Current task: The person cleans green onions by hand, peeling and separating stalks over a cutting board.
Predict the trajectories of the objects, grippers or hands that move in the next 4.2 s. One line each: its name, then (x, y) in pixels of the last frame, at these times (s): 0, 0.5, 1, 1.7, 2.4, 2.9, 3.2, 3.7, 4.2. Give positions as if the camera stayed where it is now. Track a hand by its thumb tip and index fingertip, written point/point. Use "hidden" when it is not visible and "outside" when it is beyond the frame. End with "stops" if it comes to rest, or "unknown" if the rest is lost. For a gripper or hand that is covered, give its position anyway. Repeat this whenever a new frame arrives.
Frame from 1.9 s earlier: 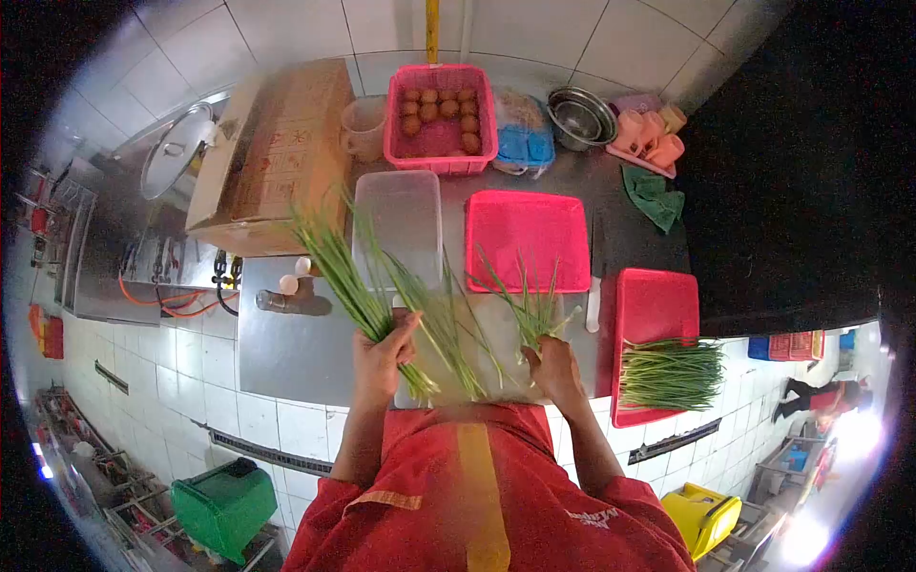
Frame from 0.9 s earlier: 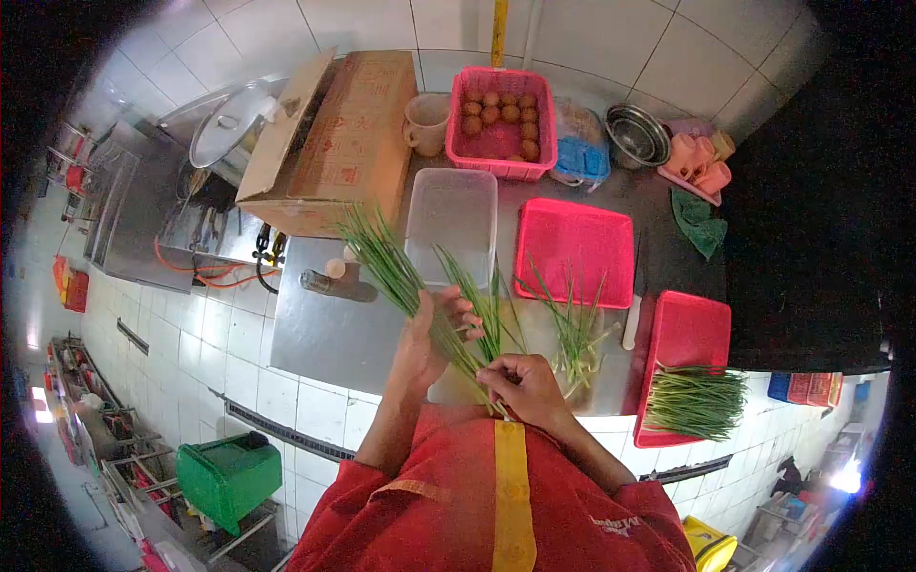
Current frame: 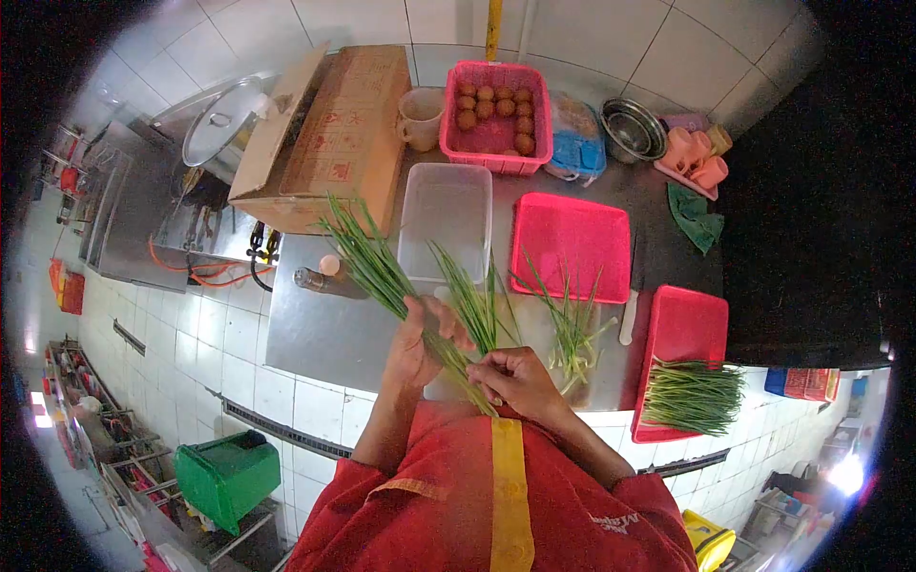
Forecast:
large bunch of green onions: (406, 303) (365, 309) (381, 296) (401, 303) (402, 313) (403, 313) (405, 308) (403, 314) (408, 316)
left hand: (403, 298)/(437, 312) (349, 295)/(379, 311) (399, 298)/(408, 318) (402, 288)/(426, 317) (393, 311)/(448, 313) (394, 314)/(431, 326) (402, 312)/(414, 271) (406, 304)/(429, 288) (428, 311)/(442, 325)
right hand: (473, 370)/(476, 383) (503, 355)/(508, 352) (508, 354)/(512, 353) (498, 352)/(492, 344) (475, 360)/(476, 356) (472, 362)/(482, 356) (463, 367)/(474, 356) (466, 359)/(476, 348) (450, 379)/(453, 353)

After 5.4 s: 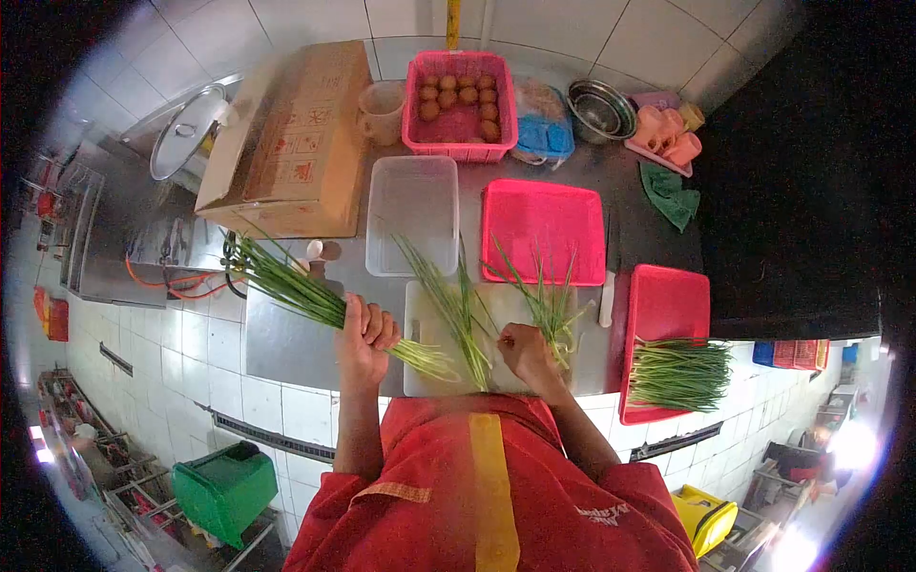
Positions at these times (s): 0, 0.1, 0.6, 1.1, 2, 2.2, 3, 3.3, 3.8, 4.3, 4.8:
large bunch of green onions: (341, 313) (343, 313) (351, 305) (375, 307) (386, 305) (389, 306) (379, 299) (382, 300) (386, 305) (339, 303) (372, 297)
left hand: (345, 294)/(361, 327) (348, 294)/(363, 327) (353, 293)/(379, 318) (375, 287)/(406, 298) (441, 314)/(439, 320) (439, 313)/(435, 319) (428, 311)/(426, 313) (439, 319)/(432, 317) (445, 322)/(445, 330) (393, 296)/(392, 297) (424, 307)/(427, 308)
right hand: (498, 345)/(502, 342) (481, 346)/(487, 340) (484, 346)/(486, 343) (447, 367)/(449, 363) (469, 335)/(461, 336) (472, 332)/(465, 334) (508, 341)/(507, 335) (467, 348)/(465, 344) (477, 343)/(470, 343) (530, 333)/(527, 336) (498, 331)/(491, 329)

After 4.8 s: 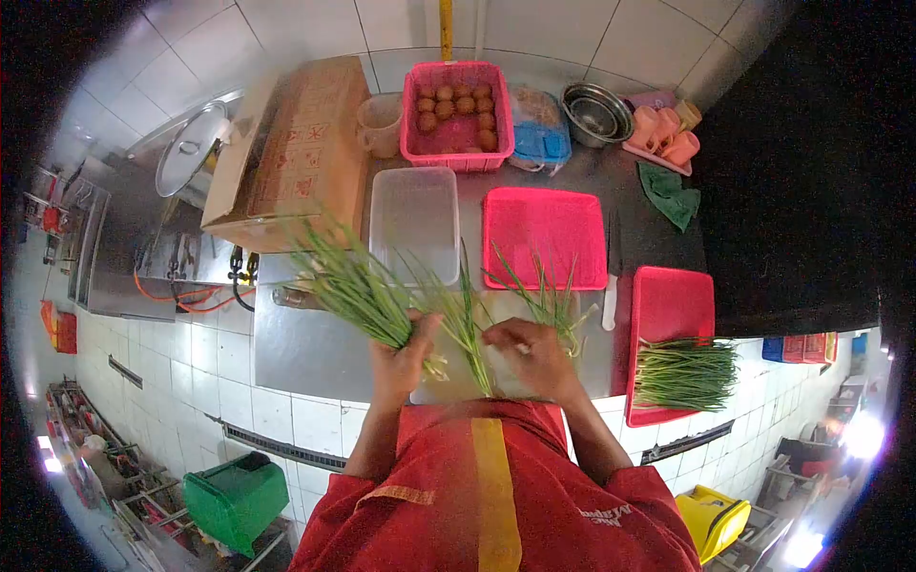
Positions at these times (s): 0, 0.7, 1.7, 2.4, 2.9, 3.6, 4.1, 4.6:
large bunch of green onions: (374, 307) (392, 305) (383, 316) (344, 324) (328, 325) (411, 302) (412, 304) (369, 306)
left hand: (425, 316)/(428, 317) (437, 313)/(441, 313) (382, 295)/(413, 291) (340, 300)/(361, 326) (324, 300)/(343, 332) (443, 322)/(443, 326) (450, 324)/(450, 328) (417, 310)/(413, 310)
right hand: (498, 338)/(492, 336) (465, 333)/(468, 327) (446, 375)/(456, 371) (462, 355)/(469, 351) (470, 353)/(481, 351) (468, 343)/(472, 340) (472, 335)/(464, 334) (476, 351)/(475, 354)

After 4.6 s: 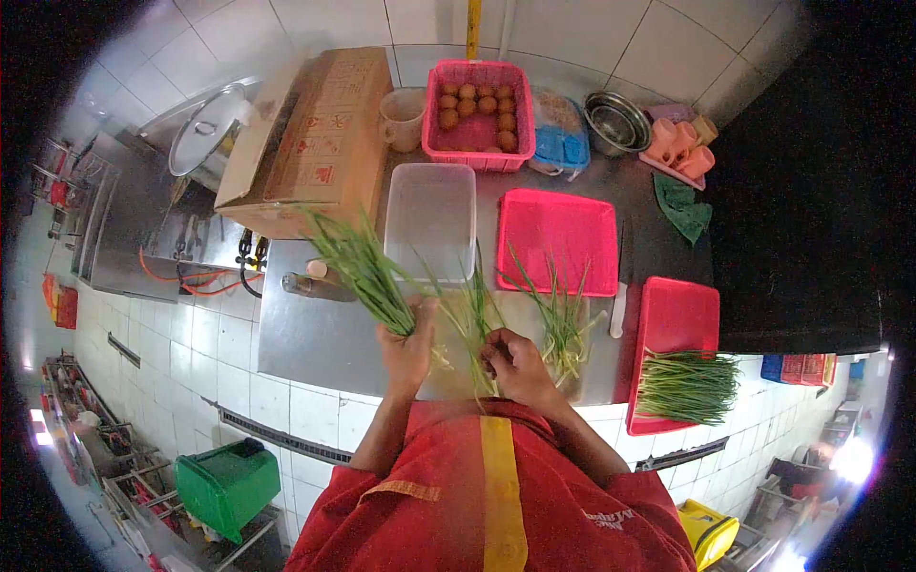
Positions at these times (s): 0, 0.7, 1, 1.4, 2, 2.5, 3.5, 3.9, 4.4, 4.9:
large bunch of green onions: (384, 297) (323, 308) (326, 303) (411, 299) (405, 307) (405, 306) (345, 307) (392, 297) (399, 296) (403, 301)
left hand: (433, 304)/(429, 304) (354, 285)/(359, 290) (357, 284)/(358, 288) (454, 308)/(451, 306) (407, 289)/(437, 283) (404, 291)/(436, 298) (364, 292)/(367, 314) (430, 302)/(431, 307) (435, 295)/(442, 302) (405, 282)/(436, 285)
right hand: (487, 349)/(486, 353) (557, 357)/(559, 349) (574, 346)/(581, 344) (486, 337)/(489, 327) (471, 361)/(474, 369) (464, 361)/(474, 370) (502, 348)/(507, 342) (511, 337)/(508, 337) (484, 353)/(481, 351) (461, 358)/(463, 356)

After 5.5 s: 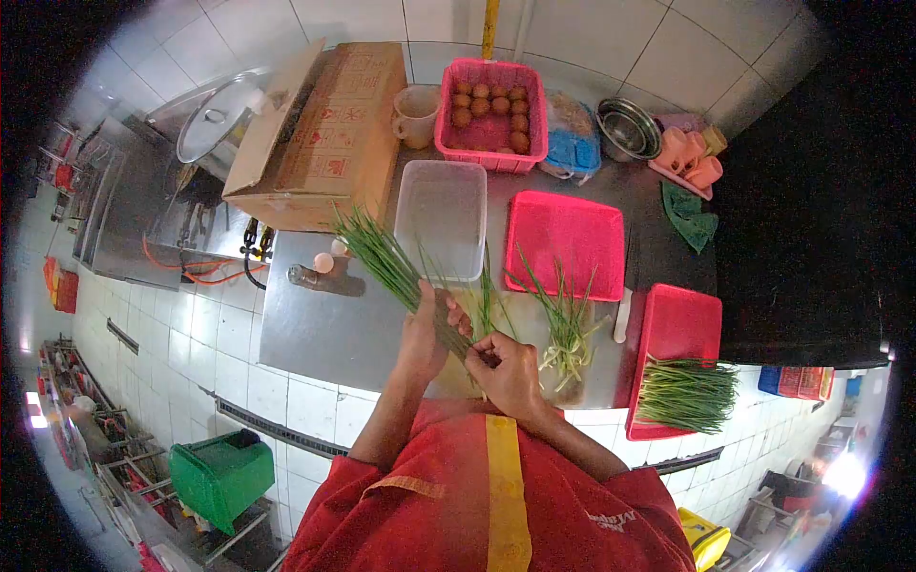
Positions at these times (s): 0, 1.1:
large bunch of green onions: (421, 299) (392, 291)
left hand: (420, 281)/(448, 305) (426, 300)/(430, 315)
right hand: (470, 353)/(479, 353) (502, 350)/(509, 347)

